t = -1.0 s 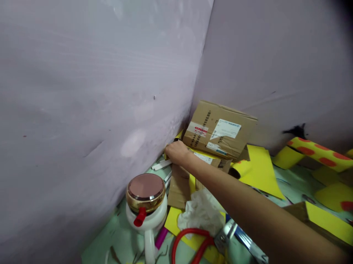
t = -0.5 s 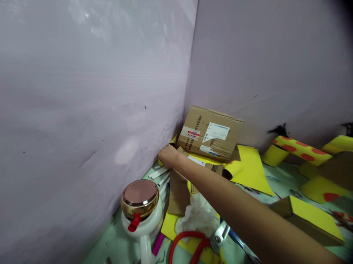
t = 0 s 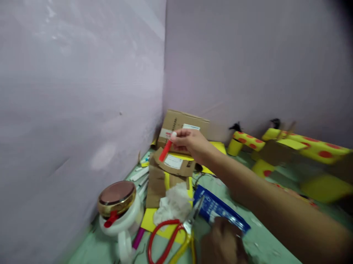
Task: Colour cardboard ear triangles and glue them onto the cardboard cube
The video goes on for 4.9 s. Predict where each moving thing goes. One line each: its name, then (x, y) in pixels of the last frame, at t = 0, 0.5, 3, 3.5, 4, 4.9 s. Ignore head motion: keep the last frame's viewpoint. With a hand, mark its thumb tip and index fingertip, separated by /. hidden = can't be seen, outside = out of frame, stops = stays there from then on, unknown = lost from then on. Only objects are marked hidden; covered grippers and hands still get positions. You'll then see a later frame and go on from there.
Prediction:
red marker: (166, 150) outside outside outside outside outside
short translucent white marker cap: (174, 135) outside outside stops
right hand: (169, 139)/(168, 142) outside outside outside outside outside

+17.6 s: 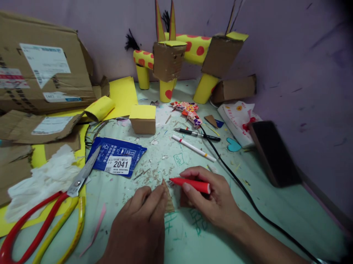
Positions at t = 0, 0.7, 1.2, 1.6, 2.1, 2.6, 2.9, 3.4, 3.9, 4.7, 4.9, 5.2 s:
red marker: (191, 185) (189, 194) (192, 196) (191, 196) (194, 196) (190, 195) (195, 198) (196, 200) (193, 199) (190, 204) (192, 201) (189, 202)
right hand: (185, 185)/(181, 182) (182, 193)/(178, 196) (183, 192)/(182, 199) (183, 194)/(182, 201) (184, 195)/(183, 201) (184, 195)/(181, 202) (187, 197)/(187, 205) (190, 198)/(188, 205) (186, 199)/(183, 193) (184, 205)/(181, 204) (185, 200)/(182, 201) (183, 202)/(178, 201)

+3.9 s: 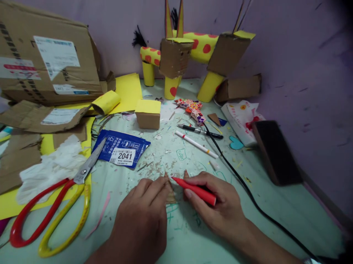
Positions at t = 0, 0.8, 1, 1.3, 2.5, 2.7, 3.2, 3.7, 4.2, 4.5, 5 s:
red marker: (195, 191) (192, 195) (193, 192) (190, 194) (196, 199) (199, 200) (200, 201) (195, 197) (203, 185) (198, 183) (189, 185)
right hand: (188, 190)/(185, 184) (186, 196)/(183, 195) (187, 191)/(184, 192) (185, 193)/(180, 192) (191, 198)/(187, 201) (192, 198)/(190, 203) (193, 201)/(190, 206) (190, 198)/(187, 201) (200, 181)/(193, 185) (190, 181)/(187, 179) (187, 187)/(177, 179)

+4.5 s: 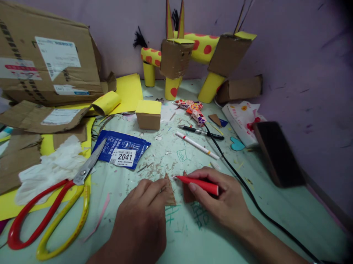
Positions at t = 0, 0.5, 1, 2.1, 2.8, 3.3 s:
red marker: (199, 185) (190, 187) (195, 192) (194, 194) (200, 196) (197, 196)
right hand: (191, 183)/(188, 180) (188, 189)/(177, 180) (191, 191)/(181, 188) (192, 194)/(183, 195) (194, 195)/(187, 199) (193, 196)/(185, 200)

